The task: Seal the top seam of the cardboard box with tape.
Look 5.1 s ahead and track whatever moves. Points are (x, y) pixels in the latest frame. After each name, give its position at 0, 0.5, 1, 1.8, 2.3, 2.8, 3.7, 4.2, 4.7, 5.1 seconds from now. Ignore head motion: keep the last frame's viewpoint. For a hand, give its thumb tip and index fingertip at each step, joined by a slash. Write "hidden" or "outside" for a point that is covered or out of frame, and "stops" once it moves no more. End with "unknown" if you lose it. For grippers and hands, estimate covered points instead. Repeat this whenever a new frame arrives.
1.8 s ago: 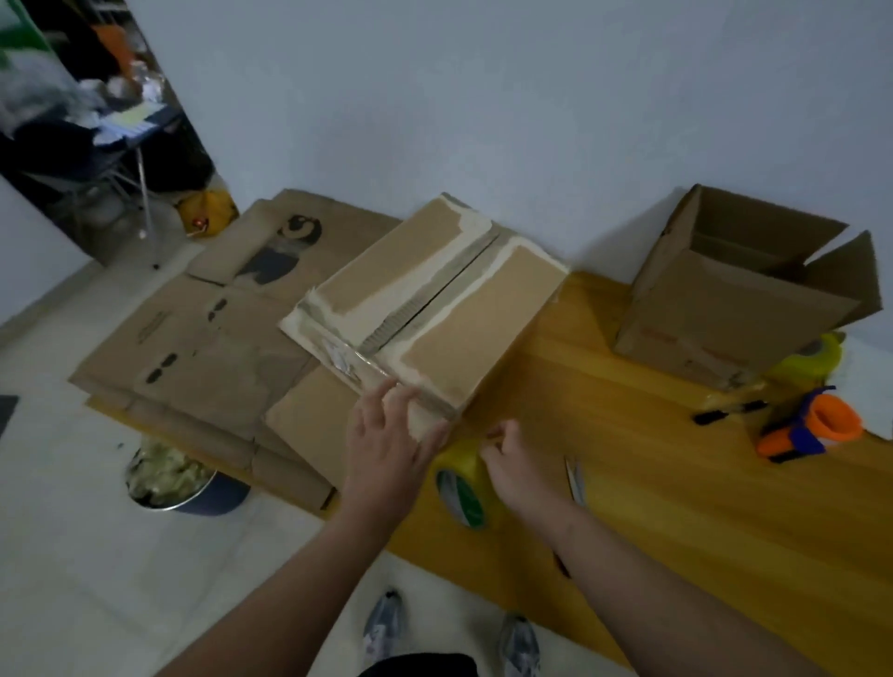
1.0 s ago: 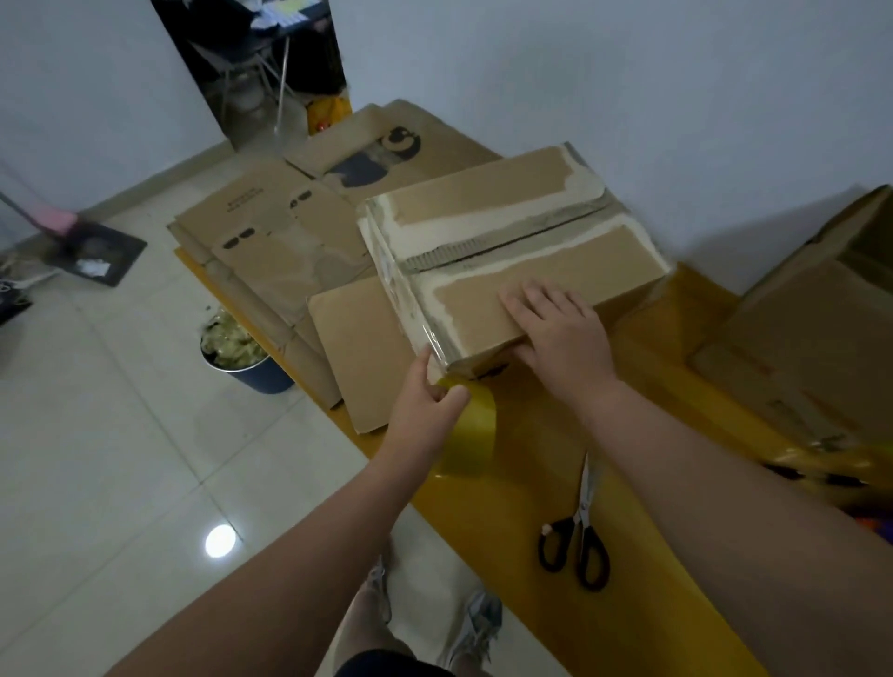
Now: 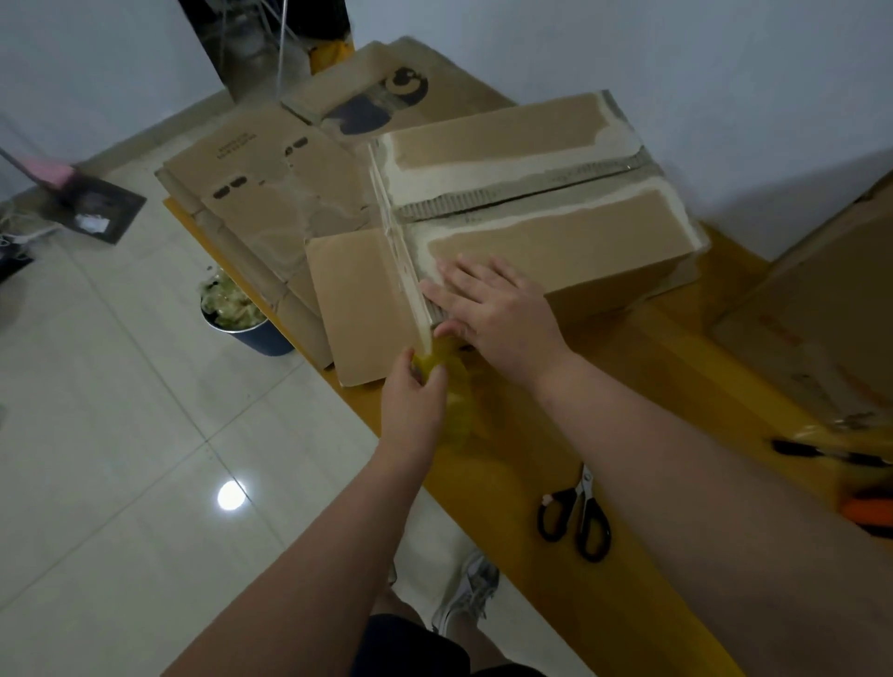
cardboard box with torn tape marks: (527, 212) (527, 212) (532, 211) (534, 216) (539, 233) stops
yellow tape roll with green core: (449, 398) (451, 406) (437, 433) (433, 397) (454, 420) (452, 419) (448, 440) (438, 440) (442, 481) (581, 480)
black-handled scissors: (579, 503) (579, 503) (579, 503) (579, 503) (590, 499) (572, 470) (518, 382) (502, 372) (572, 426) (690, 513)
left hand: (439, 354)/(410, 335) (452, 364)/(430, 356) (448, 369)/(432, 371) (467, 376)/(424, 354) (461, 401)/(428, 372) (444, 382)/(427, 367) (423, 371)/(426, 374) (421, 370)/(424, 378) (447, 399)/(447, 396) (597, 413)/(588, 404)
right hand: (436, 317)/(430, 278) (437, 326)/(433, 270) (437, 330)/(433, 275) (441, 335)/(435, 276) (550, 497)/(570, 492) (565, 483)/(579, 444) (512, 395)/(493, 367) (504, 387)/(488, 358) (551, 446)/(564, 422) (618, 427)/(619, 391)

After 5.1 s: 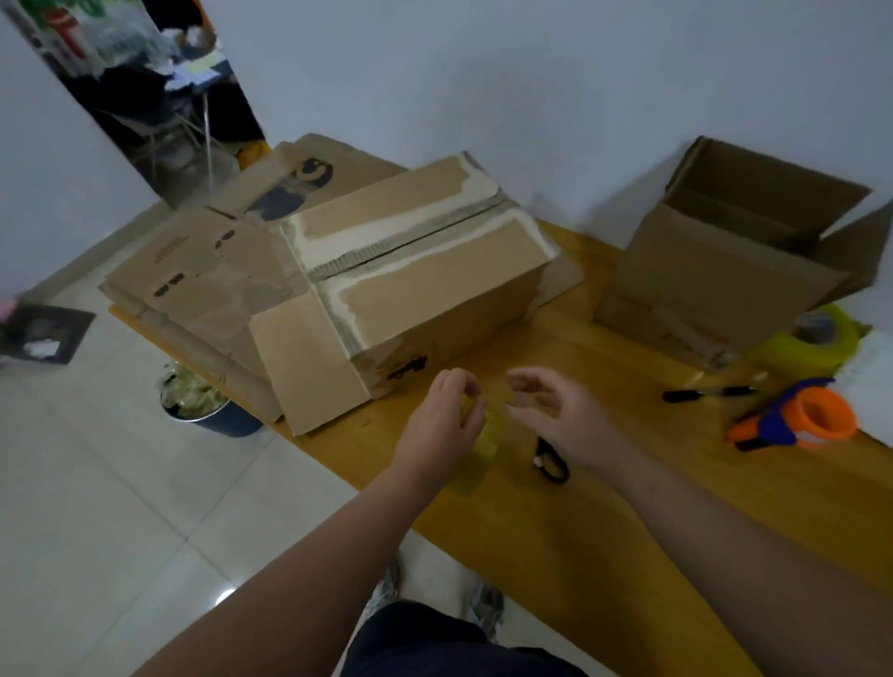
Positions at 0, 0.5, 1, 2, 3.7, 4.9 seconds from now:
cardboard box with torn tape marks: (412, 272) (412, 272) (412, 272) (412, 272) (373, 237) (374, 238)
yellow tape roll with green core: (473, 447) (523, 412) (510, 406) (451, 425) (415, 412) (415, 412)
black-handled scissors: (548, 455) (548, 455) (548, 455) (538, 423) (546, 431) (546, 431)
left hand: (486, 395)/(479, 390) (537, 406)/(521, 375) (520, 400)/(515, 373) (457, 462)/(496, 432) (390, 341)/(427, 296) (322, 330)/(354, 275)
right hand: (507, 403)/(504, 375) (544, 369)/(540, 377) (533, 361)/(544, 318) (528, 431)/(529, 406) (421, 338)/(424, 327) (435, 367)/(442, 304)

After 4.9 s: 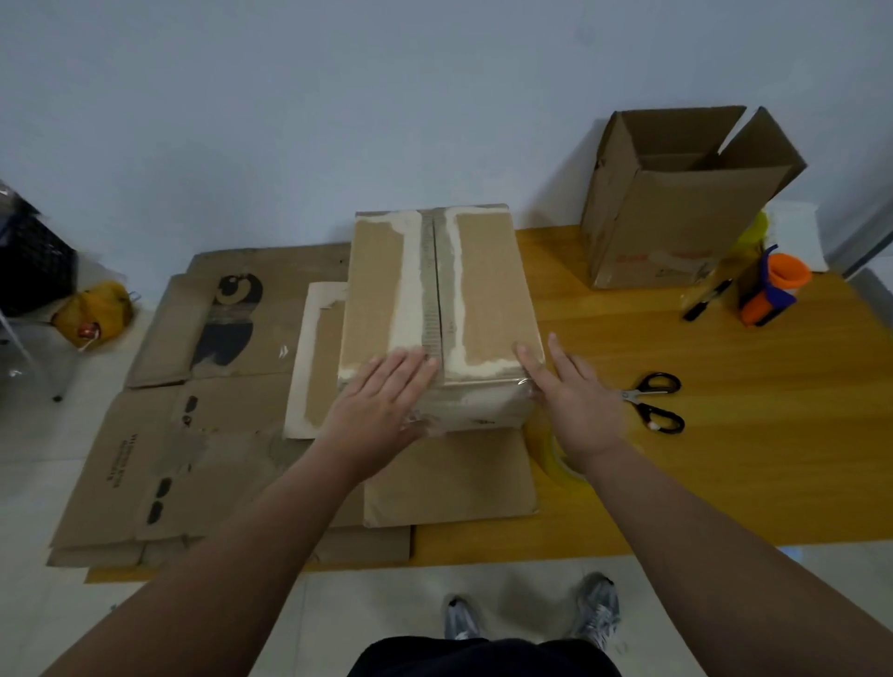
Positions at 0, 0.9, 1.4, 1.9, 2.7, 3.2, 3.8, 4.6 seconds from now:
cardboard box with torn tape marks: (435, 314) (430, 311) (431, 312) (438, 309) (439, 304) (437, 312) (380, 250) (416, 238)
left hand: (430, 432)/(428, 360) (388, 391)/(395, 332) (426, 396)/(414, 319) (480, 391)/(471, 333) (479, 386)/(464, 346) (360, 338)/(338, 323) (397, 362)/(326, 256) (402, 295)/(387, 251)
right hand: (543, 400)/(524, 341) (383, 366)/(400, 322) (428, 374)/(433, 329) (503, 378)/(505, 331) (536, 325)/(535, 313) (536, 330)/(544, 356) (517, 225)/(549, 220) (511, 289)/(520, 292)

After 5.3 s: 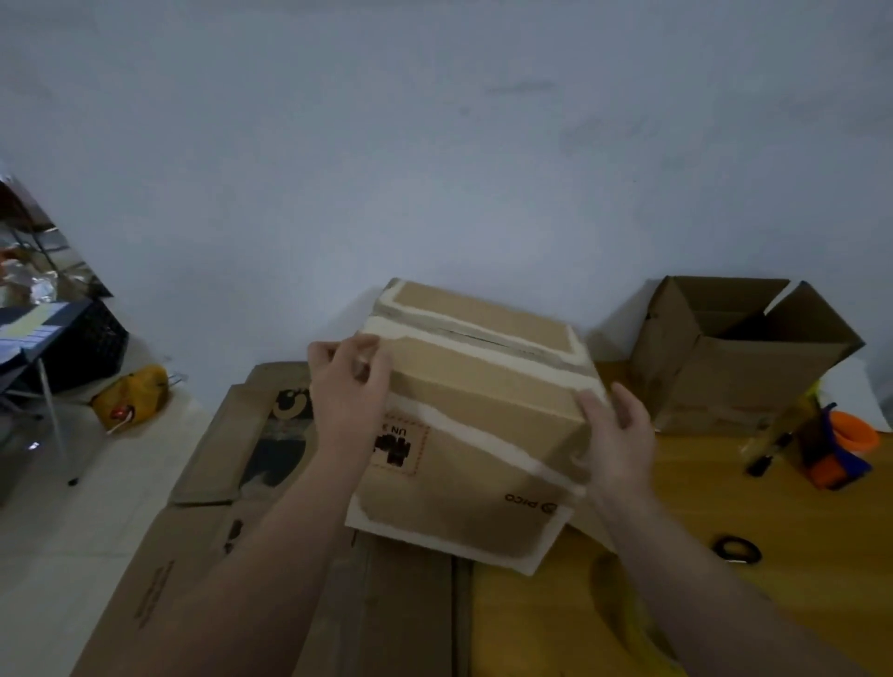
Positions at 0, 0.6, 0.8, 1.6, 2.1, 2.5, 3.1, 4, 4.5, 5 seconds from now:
cardboard box with torn tape marks: (477, 388) (461, 455) (469, 450) (479, 462) (520, 472) (520, 481) stops
yellow tape roll with green core: (653, 628) (653, 628) (653, 628) (689, 609) (758, 561) (797, 548) (706, 512) (611, 544) (578, 586) (559, 596)
left hand: (384, 344)/(378, 339) (414, 534)/(397, 467) (421, 558)/(445, 503) (544, 583)/(518, 514) (642, 526)/(598, 494) (727, 473)/(695, 507) (621, 491)/(630, 522) (416, 528)/(414, 546) (415, 561)/(412, 576) (402, 573)/(402, 587)
right hand: (590, 390)/(615, 381) (487, 405)/(575, 425) (511, 439)/(572, 413) (682, 627)/(731, 641) (771, 534)/(799, 499) (758, 498)/(749, 458) (748, 451)/(624, 443) (563, 503)/(599, 471) (533, 518)/(544, 497) (503, 522)/(525, 523)

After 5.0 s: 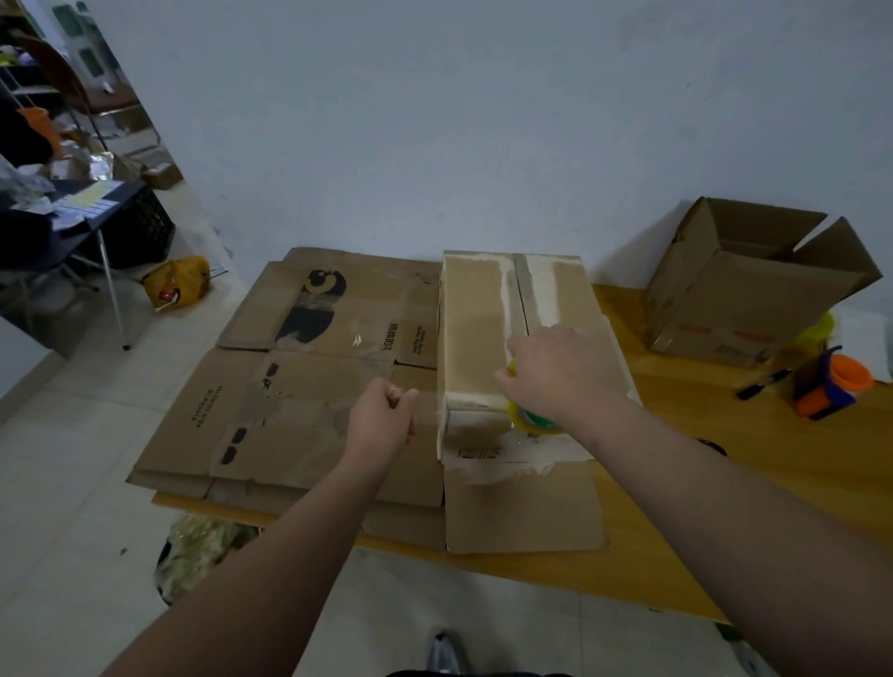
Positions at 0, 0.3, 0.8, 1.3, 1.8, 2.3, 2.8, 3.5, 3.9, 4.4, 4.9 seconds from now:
yellow tape roll with green core: (534, 401) (528, 403) (531, 408) (535, 405) (539, 404) (542, 405) (560, 389) (645, 387) (639, 396) (648, 390) (684, 381)
left hand: (410, 391)/(408, 401) (421, 407)/(418, 418) (406, 409)/(410, 407) (437, 399)/(461, 406) (462, 422)/(483, 363) (459, 422)/(480, 390) (445, 424)/(475, 392) (449, 426)/(474, 386) (545, 445)/(524, 381) (568, 447)/(552, 380) (567, 452)/(550, 374)
right hand: (499, 352)/(518, 360) (493, 359)/(511, 363) (492, 359)/(514, 366) (486, 357)/(516, 366) (489, 351)/(516, 358) (494, 350)/(518, 351) (540, 355)/(557, 347) (603, 351)/(631, 352) (599, 362)/(628, 364) (627, 353)/(632, 350) (632, 344)/(649, 332)

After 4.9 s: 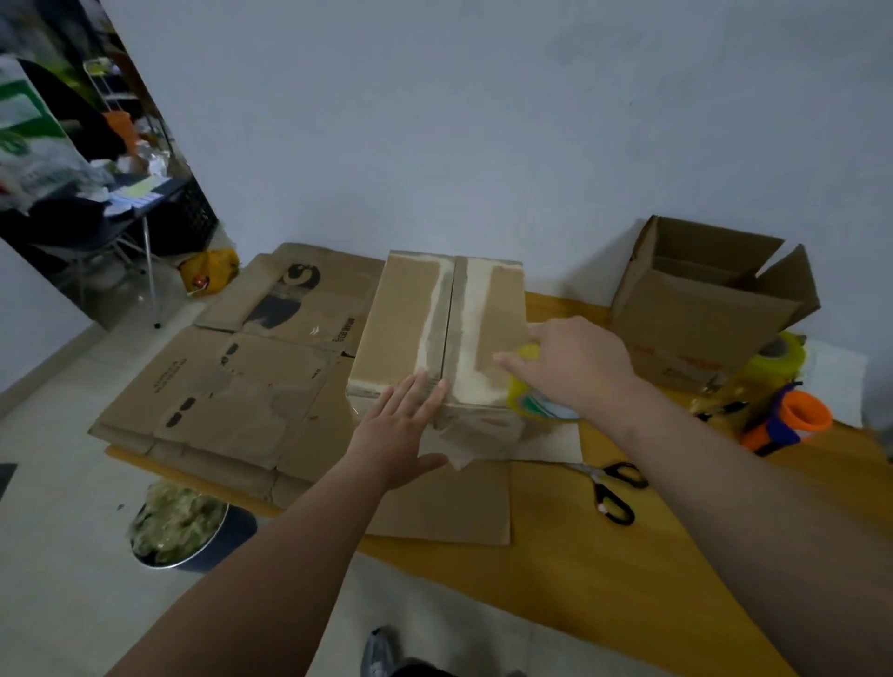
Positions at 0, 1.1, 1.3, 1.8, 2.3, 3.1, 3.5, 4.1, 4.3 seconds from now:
cardboard box with torn tape marks: (444, 349) (449, 344) (449, 344) (450, 345) (430, 327) (432, 324) (451, 331) (444, 322) (458, 328)
yellow tape roll with green core: (547, 387) (577, 437) (576, 442) (563, 451) (488, 463) (388, 446) (363, 426) (364, 416) (353, 411)
left hand: (451, 449)/(443, 372) (462, 439)/(446, 376) (421, 434)/(394, 373) (379, 380)/(350, 369) (366, 305)/(320, 286) (364, 332)/(363, 340) (377, 326)/(372, 338) (366, 376)/(361, 366) (359, 381)/(343, 355)
right hand: (492, 345)/(528, 338) (517, 401)/(542, 388) (516, 402)/(540, 392) (525, 387)/(532, 419) (483, 394)/(474, 426) (407, 395)/(420, 381) (375, 383)/(397, 376) (394, 367)/(382, 324) (404, 371)/(376, 333)

